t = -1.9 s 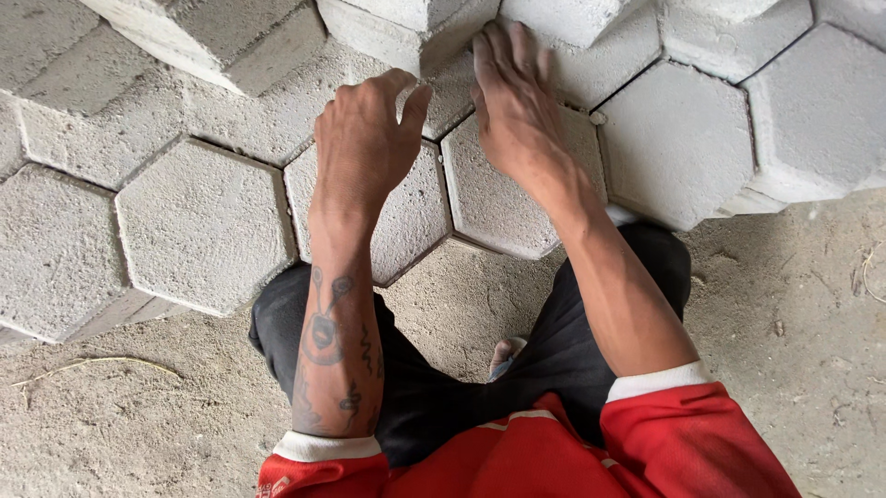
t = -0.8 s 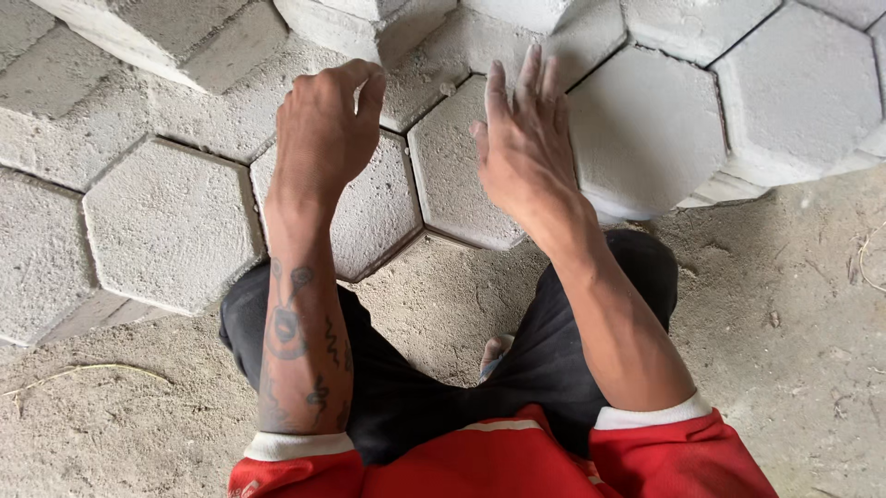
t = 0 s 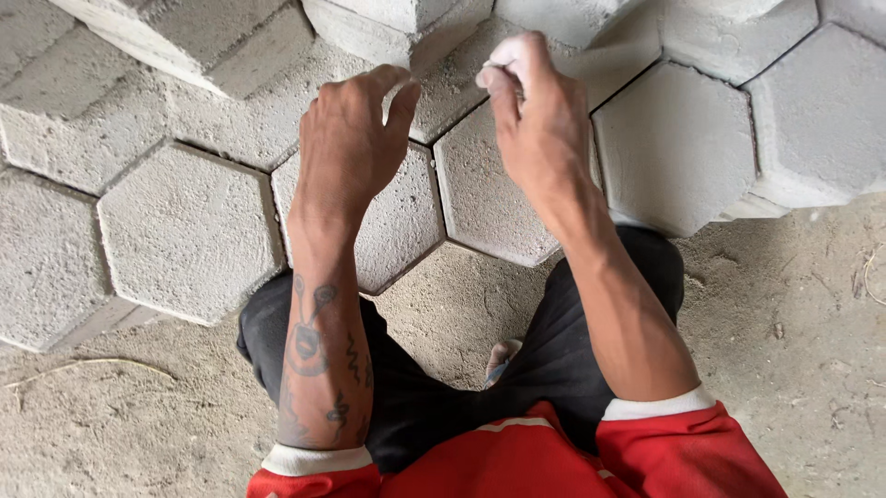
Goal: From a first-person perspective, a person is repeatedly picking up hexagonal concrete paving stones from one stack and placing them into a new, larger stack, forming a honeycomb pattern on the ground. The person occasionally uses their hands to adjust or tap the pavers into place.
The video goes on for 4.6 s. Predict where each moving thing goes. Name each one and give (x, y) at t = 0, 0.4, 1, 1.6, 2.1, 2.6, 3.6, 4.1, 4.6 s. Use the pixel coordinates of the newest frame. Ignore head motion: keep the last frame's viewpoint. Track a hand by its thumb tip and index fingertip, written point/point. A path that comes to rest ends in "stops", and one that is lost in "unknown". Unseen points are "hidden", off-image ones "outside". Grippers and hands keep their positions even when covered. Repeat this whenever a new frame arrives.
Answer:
small grey concrete chip: (487, 65) hidden hidden (448, 88) (417, 109) (386, 129) stops
left hand: (413, 86)/(412, 79) (420, 97)/(417, 84) (388, 84)/(385, 76) (377, 81)/(373, 100) (348, 79)/(348, 114) (359, 118)/(369, 82) (356, 119)/(371, 89) (371, 129)/(380, 103) (418, 154)/(400, 171)
right hand: (487, 73)/(495, 67) (520, 77)/(512, 79) (450, 97)/(518, 36) (470, 104)/(459, 48) (424, 130)/(439, 68) (463, 114)/(495, 47) (428, 187)/(462, 97) (485, 191)/(480, 125) (501, 189)/(514, 125)

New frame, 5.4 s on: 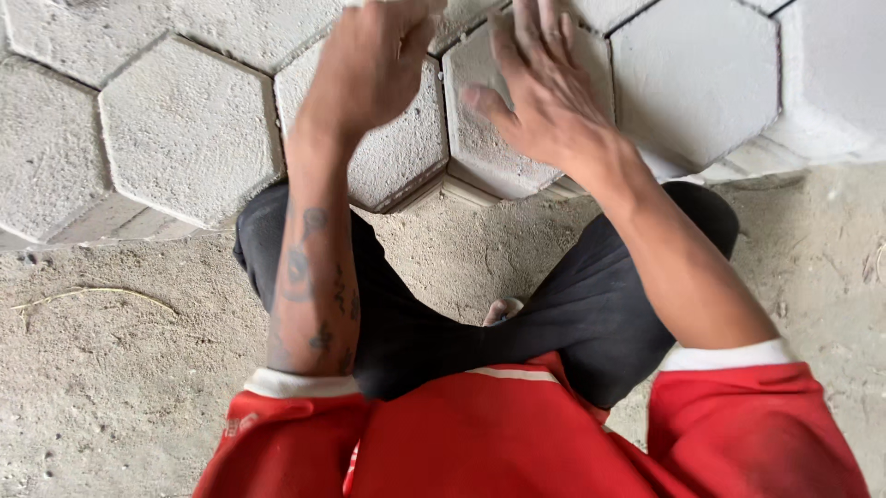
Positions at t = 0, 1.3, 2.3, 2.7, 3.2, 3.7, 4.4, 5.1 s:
left hand: (420, 26)/(417, 39) (432, 76)/(428, 107) (430, 60)/(444, 33) (441, 61)/(447, 44) (468, 63)/(481, 40) (471, 65)/(475, 53) (445, 51)/(457, 37) (380, 56)/(409, 45)
right hand: (466, 92)/(491, 9) (501, 167)/(546, 69) (509, 34)/outside (504, 36)/outside (509, 52)/outside (529, 47)/outside (491, 97)/(540, 8) (429, 117)/(446, 35)

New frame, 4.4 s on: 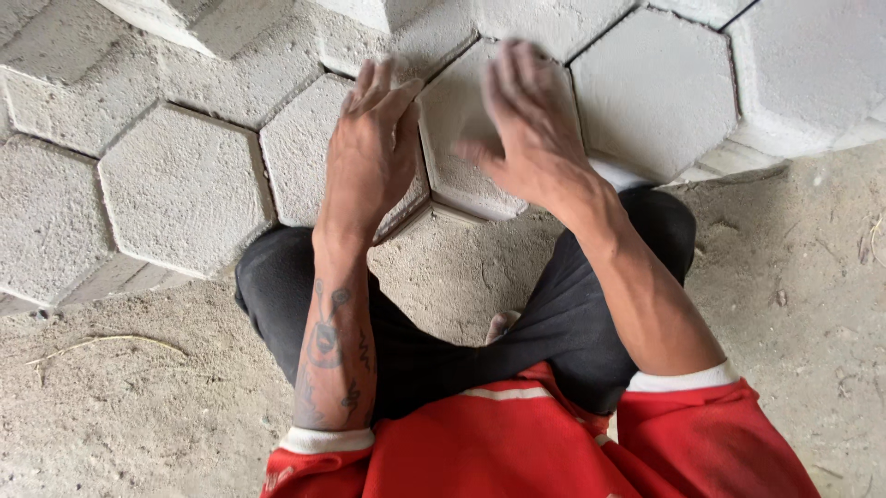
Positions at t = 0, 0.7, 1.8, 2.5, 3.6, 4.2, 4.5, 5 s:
left hand: (409, 111)/(420, 97) (352, 120)/(379, 106) (343, 157)/(378, 95) (337, 139)/(369, 83) (310, 105)/(314, 74) (257, 129)/(272, 97) (268, 137)/(282, 102) (254, 152)/(266, 121)
right hand: (459, 144)/(496, 61) (401, 170)/(411, 94) (426, 146)/(414, 108) (436, 214)/(421, 184) (365, 147)/(435, 67) (313, 124)/(419, 61) (320, 126)/(416, 64) (321, 129)/(422, 69)

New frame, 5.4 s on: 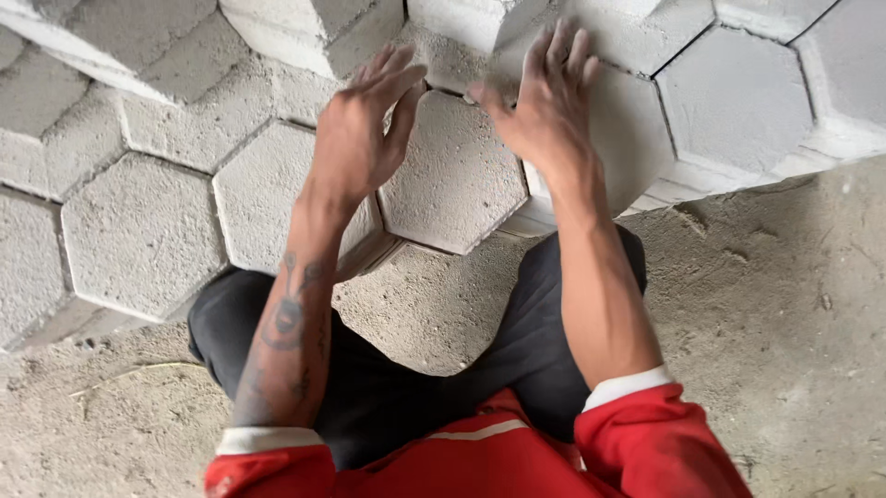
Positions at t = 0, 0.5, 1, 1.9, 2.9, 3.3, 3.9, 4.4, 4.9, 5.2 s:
small grey concrete chip: (462, 98) (452, 108) (441, 119) (440, 120) (440, 120) (440, 120) hidden hidden hidden hidden
left hand: (409, 92)/(425, 70) (342, 81)/(354, 69) (335, 89)/(330, 124) (361, 91)/(368, 81) (353, 90)/(361, 82) (360, 99)/(366, 97) (349, 92)/(356, 95) (245, 55)/(263, 94) (259, 59)/(264, 102) (269, 68)/(267, 107)
right hand: (475, 77)/(547, 26) (403, 107)/(478, 48) (423, 132)/(463, 87) (432, 155)/(436, 97) (433, 138)/(456, 155) (450, 132)/(480, 73) (417, 111)/(492, 67) (350, 97)/(392, 33) (355, 103)/(350, 64) (343, 118)/(357, 87)

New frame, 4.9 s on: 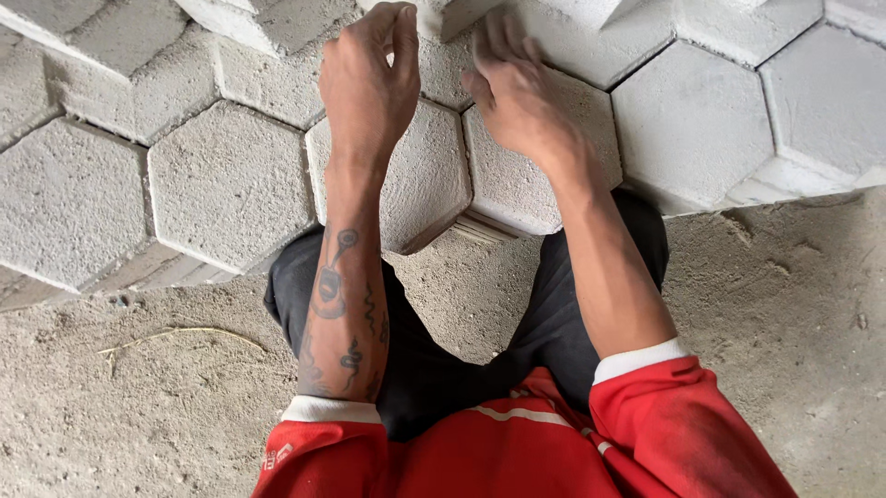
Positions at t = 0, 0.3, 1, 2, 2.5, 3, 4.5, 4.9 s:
left hand: (409, 9)/(401, 57) (411, 22)/(400, 63) (446, 42)/(422, 76) (475, 90)/(476, 81) (466, 82)/(469, 74) (463, 83)/(464, 95) unknown
right hand: (472, 71)/(470, 30) (463, 84)/(471, 56) (521, 145)/(507, 130) (538, 156)/(570, 93) (520, 177)/(516, 121) (506, 280)/(492, 190) (476, 246)/(486, 185) (517, 213)/(544, 148)

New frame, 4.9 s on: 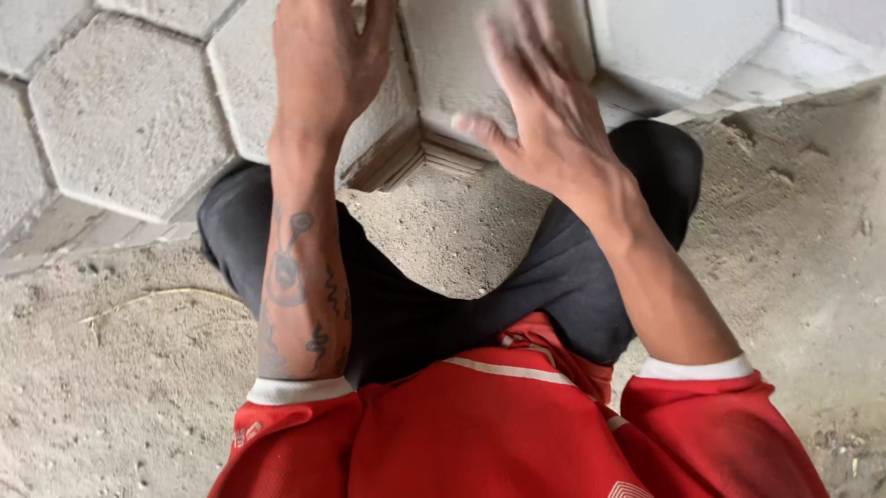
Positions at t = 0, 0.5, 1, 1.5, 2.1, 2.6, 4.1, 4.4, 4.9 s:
left hand: outside outside outside outside outside outside (118, 63)/(158, 39) (62, 27)/(121, 19) (88, 14)/(134, 8)
right hand: (459, 120)/(487, 35) (453, 114)/(442, 56) outside outside outside (351, 70)/outside (301, 9)/outside (285, 15)/outside outside

